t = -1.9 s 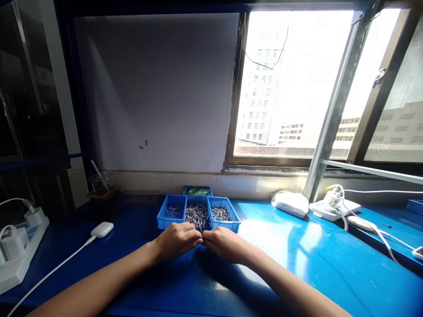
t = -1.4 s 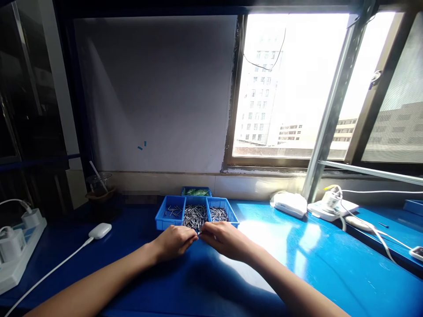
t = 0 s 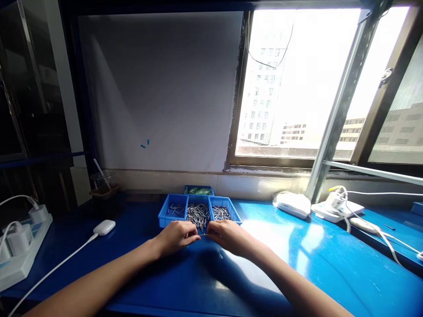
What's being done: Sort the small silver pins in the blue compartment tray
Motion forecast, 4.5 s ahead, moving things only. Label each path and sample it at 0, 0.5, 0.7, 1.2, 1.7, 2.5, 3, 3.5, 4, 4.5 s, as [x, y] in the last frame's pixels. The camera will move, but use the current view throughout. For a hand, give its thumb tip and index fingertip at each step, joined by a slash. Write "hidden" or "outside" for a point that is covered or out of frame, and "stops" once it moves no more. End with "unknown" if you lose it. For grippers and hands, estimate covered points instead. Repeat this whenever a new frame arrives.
left hand: [199, 238]/[195, 240] [198, 236]/[199, 239] [198, 236]/[197, 240] [195, 237]/[197, 241] [195, 236]/[196, 241] [197, 232]/[198, 232] [198, 237]/[195, 242] [197, 233]/[195, 238] [197, 233]/[196, 236] [192, 231]/[194, 236]

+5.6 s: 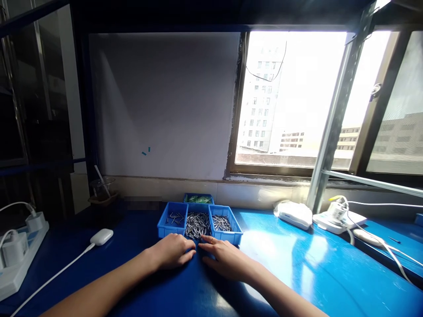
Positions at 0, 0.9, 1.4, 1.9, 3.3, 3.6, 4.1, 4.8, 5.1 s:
small silver pin: hidden [201, 246] [199, 250] [202, 252] stops
left hand: [193, 251]/[194, 252] [194, 252]/[197, 249] [193, 251]/[193, 253] [196, 255]/[195, 257] [196, 256]/[200, 257] [195, 258]/[197, 261] [195, 256]/[195, 258] [195, 256]/[191, 259] [195, 255]/[190, 259]
right hand: [205, 258]/[196, 248] [209, 256]/[206, 259] [208, 257]/[200, 255] [206, 251]/[210, 261] [204, 250]/[207, 258] [205, 257]/[204, 259] [205, 252]/[207, 258] [209, 255]/[203, 258] [214, 259]/[200, 256]

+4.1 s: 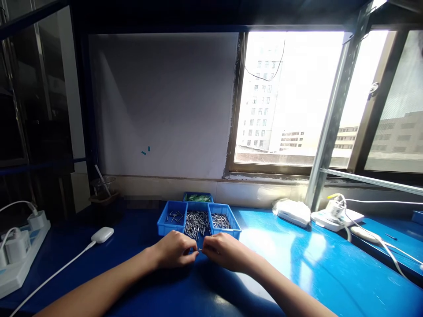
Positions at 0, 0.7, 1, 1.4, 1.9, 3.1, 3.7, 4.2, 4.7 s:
left hand: [194, 254]/[194, 256] [194, 254]/[190, 257] [194, 254]/[189, 257] [195, 254]/[189, 256] [197, 246]/[203, 243] [192, 245]/[195, 245] [197, 249]/[200, 248] [199, 247]/[202, 247] [195, 250]/[195, 254]
right hand: [204, 250]/[206, 256] [208, 253]/[202, 257] [213, 257]/[199, 254] [205, 253]/[204, 256] [205, 242]/[208, 250] [208, 238]/[200, 224] [208, 249]/[205, 250] [205, 249]/[206, 256] [207, 244]/[210, 251]

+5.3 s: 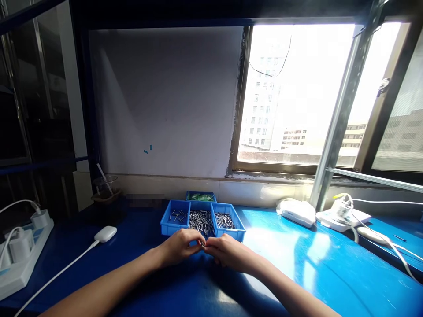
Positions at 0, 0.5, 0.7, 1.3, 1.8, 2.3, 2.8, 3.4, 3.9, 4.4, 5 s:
left hand: [203, 248]/[206, 248] [202, 251]/[200, 253] [200, 246]/[197, 249] [201, 252]/[194, 255] [199, 252]/[194, 258] [200, 251]/[197, 254] [202, 251]/[205, 251] [199, 250]/[201, 250] [204, 246]/[204, 247] [200, 245]/[202, 248] [201, 244]/[203, 244]
right hand: [206, 249]/[209, 259] [209, 246]/[213, 254] [211, 245]/[212, 253] [210, 250]/[208, 254] [209, 249]/[208, 254] [209, 252]/[210, 257] [208, 251]/[210, 259] [207, 249]/[209, 253] [212, 248]/[217, 259] [212, 238]/[217, 249] [211, 245]/[214, 255]

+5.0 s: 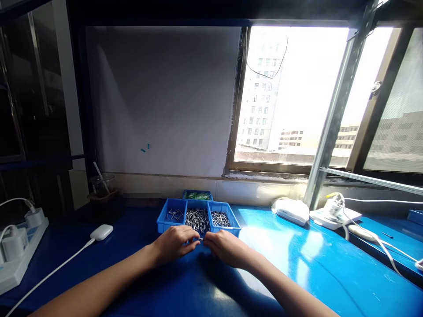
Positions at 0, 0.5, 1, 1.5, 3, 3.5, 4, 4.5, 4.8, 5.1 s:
left hand: [197, 241]/[199, 241] [192, 240]/[190, 246] [192, 245]/[191, 244] [191, 247]/[191, 245] [192, 245]/[196, 239] [192, 246]/[196, 241] [192, 247]/[191, 247] [194, 249]/[191, 251] [193, 251]/[191, 251] [199, 247]/[200, 246]
right hand: [207, 243]/[209, 252] [217, 239]/[203, 240] [214, 223]/[207, 217] [200, 253]/[194, 244] [206, 246]/[204, 252] [205, 246]/[208, 255] [208, 247]/[206, 248] [206, 246]/[210, 255] stops

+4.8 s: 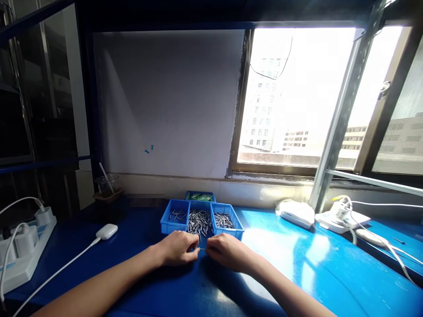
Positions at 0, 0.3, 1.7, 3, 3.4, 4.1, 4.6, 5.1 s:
left hand: [196, 251]/[194, 251] [202, 247]/[203, 247] [199, 245]/[198, 249] [195, 251]/[197, 252] [197, 249]/[198, 251] [196, 248]/[195, 252] [198, 245]/[195, 248] [199, 249]/[196, 253]

